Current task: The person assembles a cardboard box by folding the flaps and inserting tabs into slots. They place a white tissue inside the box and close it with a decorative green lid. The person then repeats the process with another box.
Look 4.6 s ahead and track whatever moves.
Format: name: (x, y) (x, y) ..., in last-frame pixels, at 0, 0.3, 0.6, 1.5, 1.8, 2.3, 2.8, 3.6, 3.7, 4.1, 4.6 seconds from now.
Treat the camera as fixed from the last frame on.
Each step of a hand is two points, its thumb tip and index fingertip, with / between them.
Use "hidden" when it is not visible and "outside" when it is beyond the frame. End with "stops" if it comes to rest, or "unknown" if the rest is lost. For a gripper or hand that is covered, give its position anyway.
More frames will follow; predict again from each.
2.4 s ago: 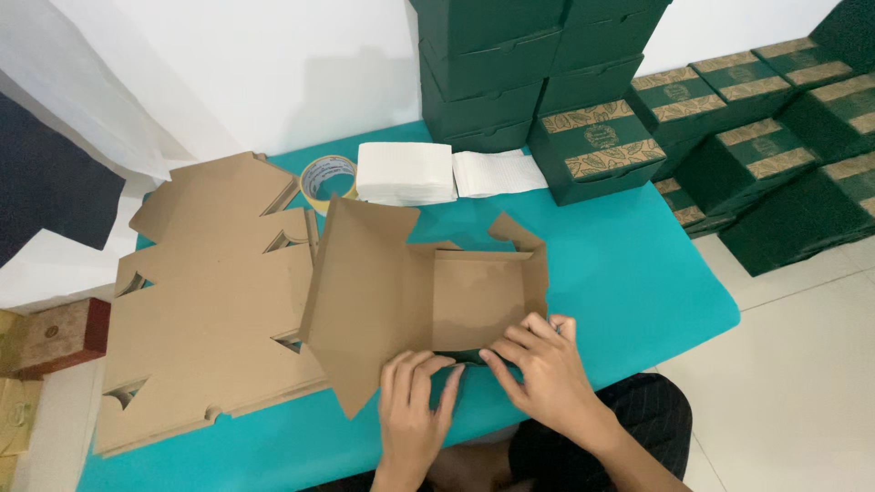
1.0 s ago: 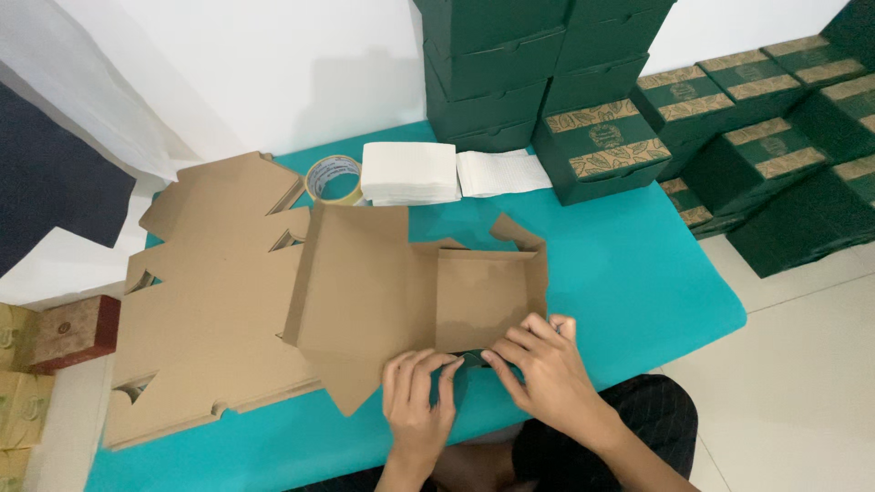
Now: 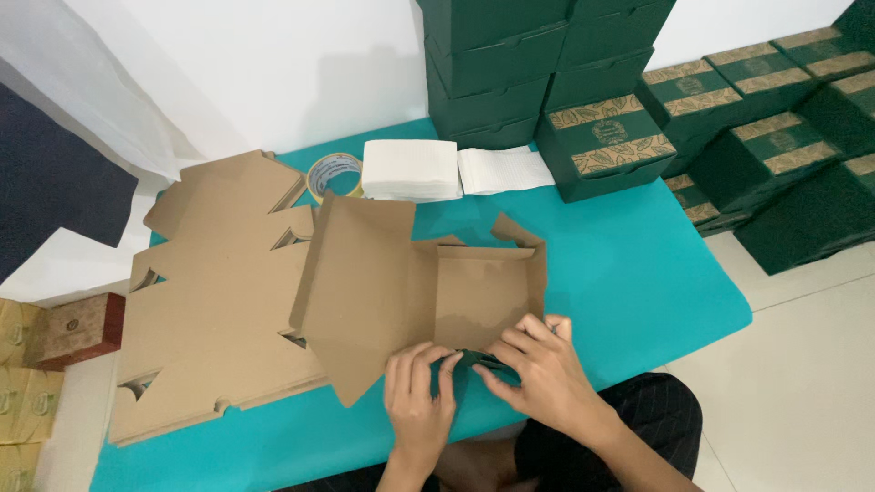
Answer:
green cardboard box with patterned lid: (444, 298) (446, 299) (448, 298) (456, 293) (458, 287) (472, 279) (483, 278) (451, 278) (442, 285) (450, 301) (446, 289)
left hand: (455, 355)/(450, 354) (458, 358)/(450, 356) (457, 365)/(451, 362) (469, 358)/(460, 353) (449, 360)/(458, 346) (468, 349)/(472, 341) (484, 353)/(482, 327) (454, 362)/(409, 320) (425, 347)/(391, 305) (363, 298)/(389, 256) (470, 386)/(448, 341)
right hand: (476, 367)/(495, 359) (474, 369)/(497, 361) (476, 372)/(489, 356) (481, 360)/(497, 347) (493, 346)/(498, 339) (499, 343)/(502, 340) (503, 348)/(493, 333) (546, 296)/(525, 269) (533, 335)/(512, 302) (485, 387)/(462, 362) (499, 358)/(488, 330)

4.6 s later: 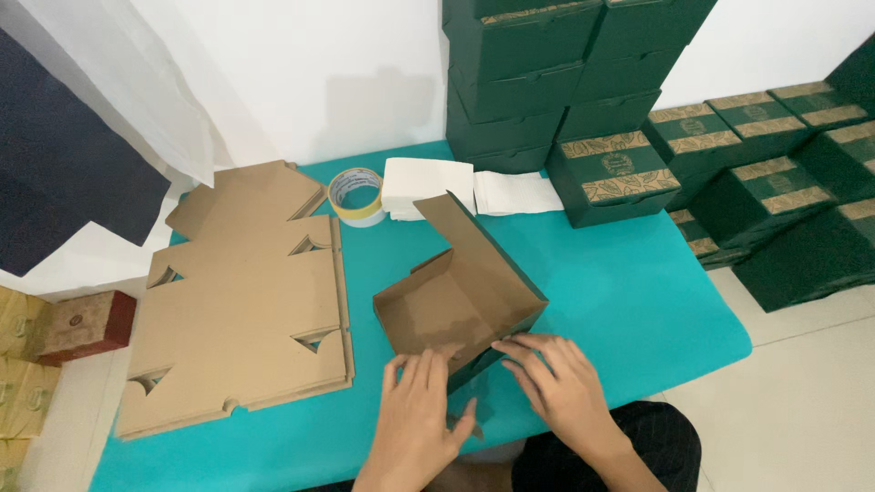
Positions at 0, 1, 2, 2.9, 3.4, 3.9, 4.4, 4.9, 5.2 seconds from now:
green cardboard box with patterned lid: (458, 301) (477, 293) (486, 291) (490, 293) (471, 307) stops
left hand: (477, 396)/(457, 352) (444, 380)/(464, 371) (439, 384)/(464, 375) (454, 381)/(470, 376) (474, 370)/(475, 367) (470, 360)/(482, 367) (463, 361)/(481, 367) (464, 364)/(473, 368) (412, 392)/(446, 385)
right hand: (506, 370)/(497, 342) (515, 349)/(513, 340) (515, 358)/(519, 351) (511, 360)/(523, 358) (520, 376)/(515, 368) (517, 365)/(511, 355) (523, 370)/(506, 361) (511, 373)/(490, 359) (519, 377)/(493, 361)

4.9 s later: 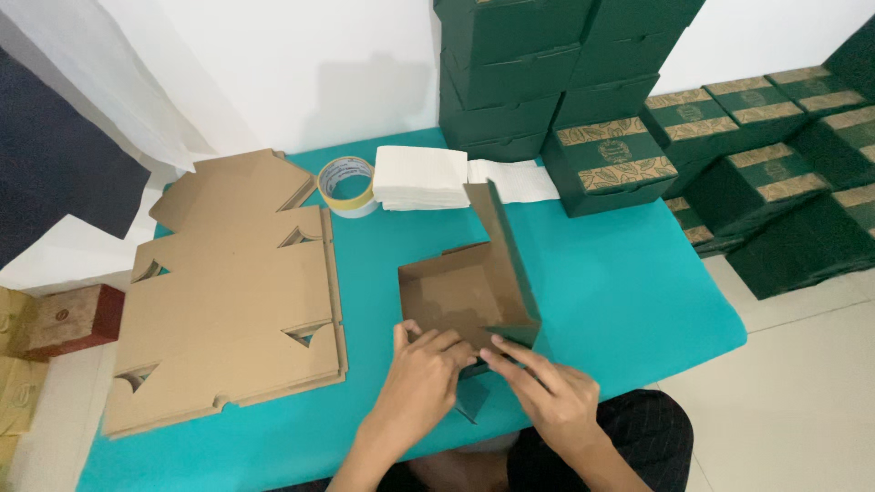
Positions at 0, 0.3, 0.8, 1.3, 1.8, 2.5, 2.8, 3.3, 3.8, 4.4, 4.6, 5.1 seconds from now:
green cardboard box with patterned lid: (469, 294) (472, 295) (468, 310) (471, 311) (474, 310) (470, 311) (466, 312) (482, 307) (472, 304) (469, 316) (475, 321) (441, 348)
left hand: (460, 355)/(469, 359) (406, 384)/(441, 377) (444, 394)/(442, 385) (439, 388)/(432, 384) (473, 403)/(461, 396) (451, 386)/(437, 387) (455, 382)/(449, 380) (451, 391)/(448, 382) (471, 379)/(460, 380) (425, 405)/(426, 351) (387, 374)/(365, 334) (394, 379)/(364, 348)
right hand: (507, 364)/(485, 350) (516, 368)/(489, 352) (501, 379)/(487, 367) (507, 373)/(491, 363) (490, 384)/(488, 366) (493, 378)/(486, 364) (498, 377)/(486, 367) (505, 378)/(487, 359) (512, 373)/(486, 361) (519, 367)/(508, 365) (525, 348)/(526, 346) (528, 309)/(519, 327)

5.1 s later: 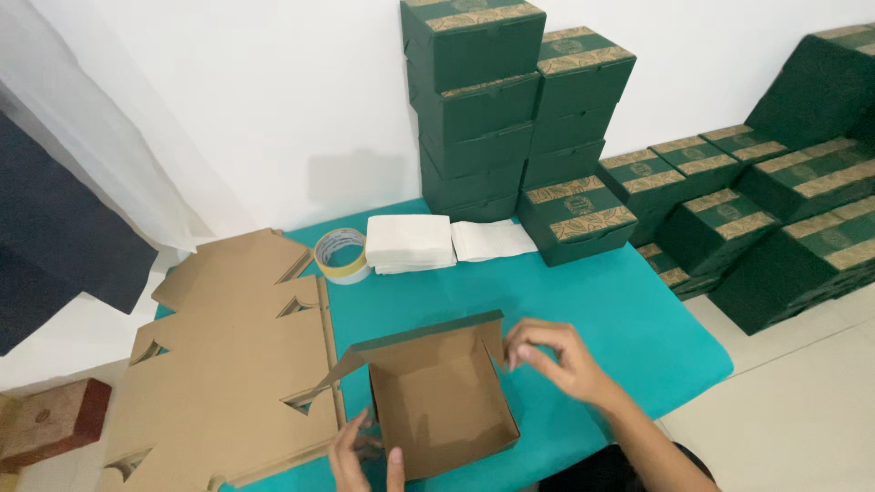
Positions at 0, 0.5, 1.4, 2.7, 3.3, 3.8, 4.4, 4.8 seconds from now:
white tissue: (492, 239) (480, 239) (495, 217) (428, 390) (423, 410) (420, 418) (420, 418) hidden
left hand: (396, 441)/(363, 412) (392, 447)/(362, 419) (452, 464)/(398, 423) (448, 459)/(392, 426) (449, 462)/(385, 426) (353, 399)/(338, 362) (371, 435)/(361, 383) (373, 442)/(377, 388)
right hand: (517, 348)/(512, 369) (490, 257)/(481, 236) (518, 213)/(503, 216) (453, 415)/(439, 399) (464, 429)/(424, 399) (495, 359)/(487, 304) (524, 382)/(489, 357) (541, 393)/(482, 366)

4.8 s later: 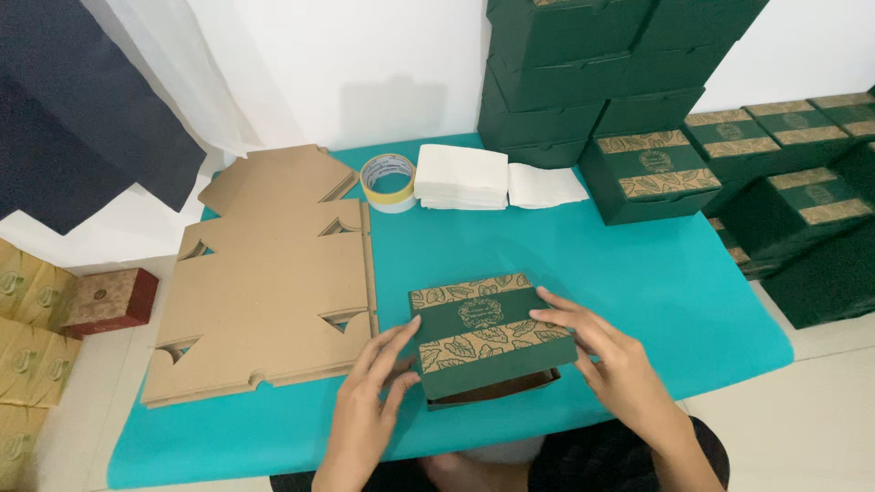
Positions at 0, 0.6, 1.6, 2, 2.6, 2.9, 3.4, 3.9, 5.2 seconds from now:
green cardboard box with patterned lid: (487, 338) (487, 338) (487, 332) (482, 329) (482, 333) (519, 295) (621, 230) (704, 184) (684, 142)
left hand: (409, 370)/(419, 320) (411, 370)/(416, 321) (450, 395)/(437, 337) (449, 393)/(438, 339) (446, 394)/(439, 346) (474, 353)/(471, 303) (567, 312)/(544, 245) (649, 255)/(634, 188) (629, 199)/(624, 163)
right hand: (587, 352)/(533, 315) (572, 348)/(529, 321) (540, 387)/(524, 341) (534, 377)/(519, 339) (545, 375)/(517, 347) (588, 342)/(566, 311) (723, 289)/(730, 239) (818, 220)/(810, 185) (820, 139)/(822, 125)

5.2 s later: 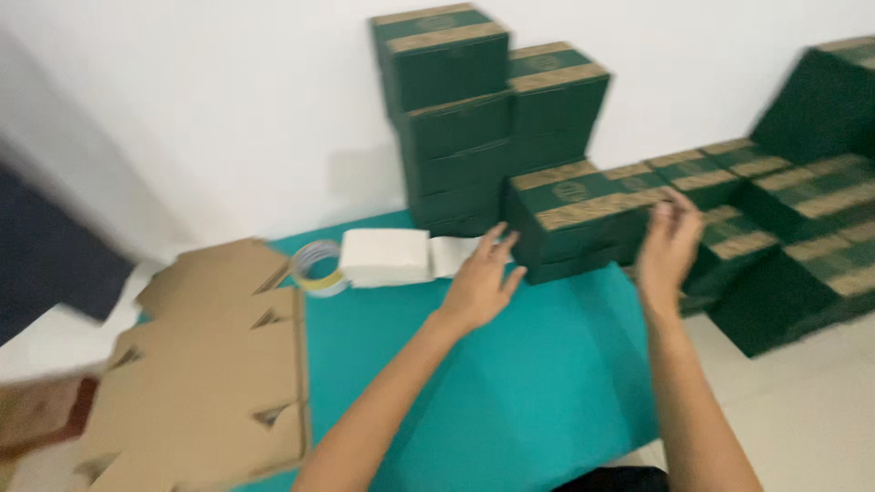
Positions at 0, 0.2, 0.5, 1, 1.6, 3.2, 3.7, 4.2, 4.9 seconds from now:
flat cardboard box blank: (198, 366) (198, 366) (198, 366) (198, 366) (196, 375) (217, 372) (375, 452) (404, 446) (403, 456)
left hand: (522, 269)/(516, 236) (481, 360)/(491, 328) (290, 459)/(293, 412) (261, 482)/(270, 421) (252, 481)/(262, 423) outside/(158, 454) outside outside outside
right hand: (668, 205)/(670, 192) (625, 271)/(624, 260) (515, 375)/(517, 363) (457, 416)/(449, 405) (450, 422)/(443, 409) (281, 349)/(278, 315) (478, 442)/(465, 405) (513, 449)/(501, 419) outside

